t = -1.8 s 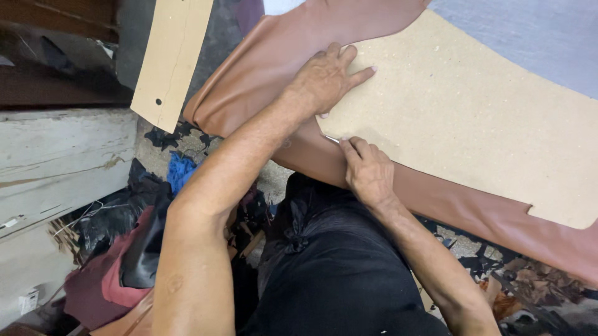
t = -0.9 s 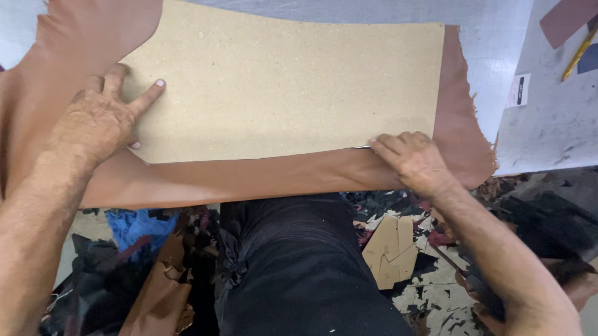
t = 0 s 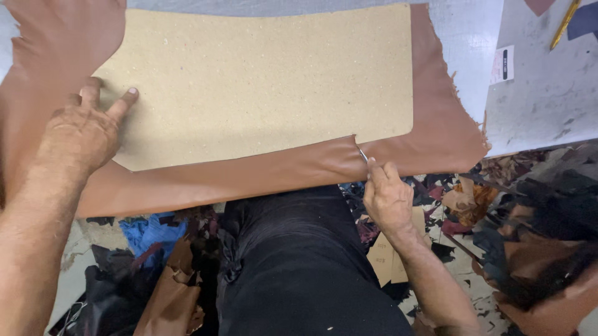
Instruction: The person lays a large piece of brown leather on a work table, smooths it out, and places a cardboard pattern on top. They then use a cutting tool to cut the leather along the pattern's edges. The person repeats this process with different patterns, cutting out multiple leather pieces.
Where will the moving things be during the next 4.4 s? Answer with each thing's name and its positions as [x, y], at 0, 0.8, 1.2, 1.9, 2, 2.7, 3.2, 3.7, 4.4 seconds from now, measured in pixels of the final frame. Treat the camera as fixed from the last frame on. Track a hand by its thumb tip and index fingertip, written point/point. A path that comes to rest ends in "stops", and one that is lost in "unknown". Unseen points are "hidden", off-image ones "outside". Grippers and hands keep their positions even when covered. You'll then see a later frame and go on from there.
large cardboard sleeve pattern: [262, 86] [254, 91] [252, 92] [249, 96] [248, 95] [277, 81] [277, 82] outside outside
large brown leather hide: [121, 187] [121, 187] [121, 187] [121, 187] [121, 187] [121, 187] [121, 187] [121, 187] outside
metal cutting knife: [365, 158] [421, 137] [420, 108] [411, 130] [413, 161] [404, 133] [384, 130] [389, 130] hidden
left hand: [116, 136]/[130, 92] [364, 114]/[394, 79] [382, 123]/[392, 51] [377, 123]/[381, 41] [379, 124]/[383, 42] [268, 54]/[270, 8] [239, 55]/[234, 25] outside outside
right hand: [370, 176]/[370, 159] [442, 147]/[427, 128] [419, 120]/[425, 103] [409, 132]/[413, 115] [411, 164]/[414, 152] [390, 139]/[409, 121] [380, 108]/[389, 99] [391, 101]/[398, 95] [419, 74]/[421, 71]

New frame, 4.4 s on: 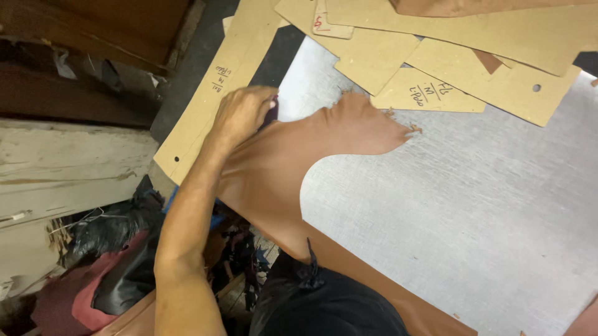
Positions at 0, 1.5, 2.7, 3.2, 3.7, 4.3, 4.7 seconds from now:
large brown leather hide: [271, 182] [357, 208] [363, 196] [366, 211] stops
metal cutting knife: hidden [579, 277] outside outside [541, 287] [497, 308] outside
small rectangular cardboard pattern: hidden outside outside outside [484, 249] [487, 250] [487, 253]
left hand: [269, 103]/[275, 93] [388, 177]/[417, 148] [466, 252]/[499, 225] [429, 177]/[440, 165] [463, 294]/[478, 252] [449, 287]/[464, 243] [450, 299]/[469, 256]
right hand: [543, 315]/[546, 312] [549, 275]/[549, 278] outside outside [525, 280]/[545, 278] [506, 319]/[519, 321] outside

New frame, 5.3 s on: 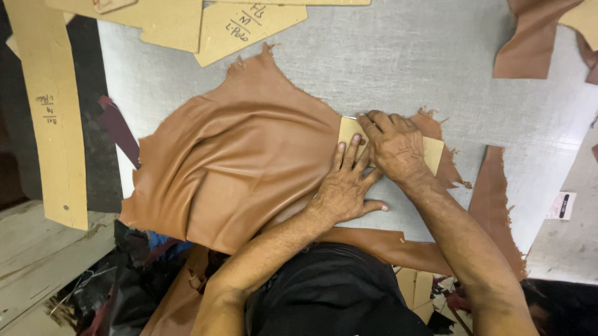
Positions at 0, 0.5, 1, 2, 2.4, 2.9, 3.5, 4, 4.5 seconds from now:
metal cutting knife: [355, 118] [467, 155] [440, 148] [343, 181] [350, 165] [427, 183] [464, 93] [436, 226] [437, 145]
small rectangular cardboard pattern: [391, 146] [386, 151] [384, 147] [396, 156] [396, 154] [386, 151] [336, 27] stops
rectangular leather piece with tan back: [528, 42] [528, 42] [528, 42] [528, 42] [528, 42] [528, 42] [528, 42] [416, 197] [395, 155]
left hand: [387, 209]/[384, 163] [387, 205]/[385, 160] [397, 168]/[424, 144] [393, 133]/[413, 142] [393, 134]/[412, 141] [371, 130]/[406, 140] [333, 88]/[327, 71] [384, 184]/[405, 169] [352, 127]/[348, 108]
right hand: [369, 141]/[362, 116] [472, 173]/[476, 153] [437, 175]/[443, 159] [341, 180]/[343, 167] [367, 183]/[359, 163] [445, 203]/[432, 176] [468, 103]/[483, 85] [423, 205]/[413, 205] [431, 148]/[436, 138]

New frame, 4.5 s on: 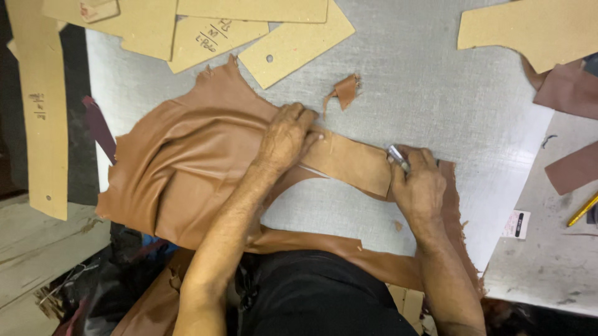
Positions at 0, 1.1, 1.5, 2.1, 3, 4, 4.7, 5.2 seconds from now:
large brown leather hide: [196, 168] [196, 168] [196, 168] [196, 168] [196, 168] [211, 179] [145, 247] [258, 154]
metal cutting knife: [399, 158] [522, 46] [379, 240] [394, 272] [417, 321] [416, 249] hidden hidden
small rectangular cardboard pattern: [296, 42] [296, 42] [324, 51] [371, 282] outside hidden hidden hidden
rectangular leather piece with tan back: [353, 165] outside outside hidden hidden hidden hidden hidden
ragged brown leather scrap: [346, 91] [346, 91] [346, 91] [346, 91] [399, 199] hidden hidden hidden
left hand: [318, 137]/[313, 118] [288, 12]/outside [297, 76]/[285, 62] [338, 272]/[350, 264] [389, 188]/[389, 179] [196, 133]/[174, 107] outside unknown
right hand: [393, 160]/[399, 151] [497, 61]/[506, 55] [378, 240]/[377, 237] [395, 301]/[404, 293] [413, 301]/[418, 296] [416, 250]/[417, 242] [468, 232]/[469, 231] outside/[593, 95]

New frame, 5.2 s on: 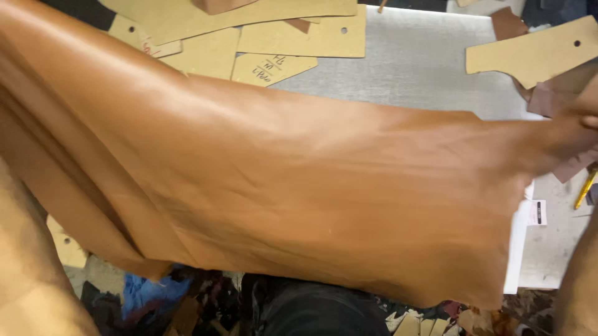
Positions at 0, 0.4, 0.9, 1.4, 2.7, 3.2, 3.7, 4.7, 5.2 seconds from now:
large brown leather hide: [290, 182] [320, 172] [289, 170] [288, 173] [320, 191] [323, 192] [325, 192] [327, 184] [298, 182]
metal cutting knife: hidden [591, 99] [509, 243] [546, 253] [550, 238] [557, 228] [564, 216] stops
right hand: [588, 108]/[569, 110] [561, 106]/[563, 97] [487, 238]/[497, 249] [515, 236]/[531, 244] [535, 242]/[544, 241] unknown

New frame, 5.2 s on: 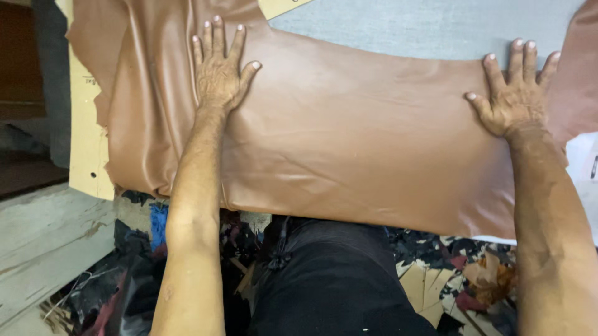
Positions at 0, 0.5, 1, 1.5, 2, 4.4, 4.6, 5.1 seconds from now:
large brown leather hide: [322, 126] [315, 117] [307, 128] [299, 127] [313, 143] [317, 116] stops
left hand: [262, 63]/[241, 24] [268, 65]/[248, 27] [268, 64]/[249, 25] outside [253, 92]/[257, 93] outside outside [85, 39]/[58, 14]
right hand: [457, 88]/[485, 45] [272, 193]/[279, 151] [313, 81]/[331, 37] [319, 87]/[337, 48] [326, 92]/[338, 50] [423, 114]/[450, 85] [420, 99]/[445, 73] [424, 116]/[457, 84]

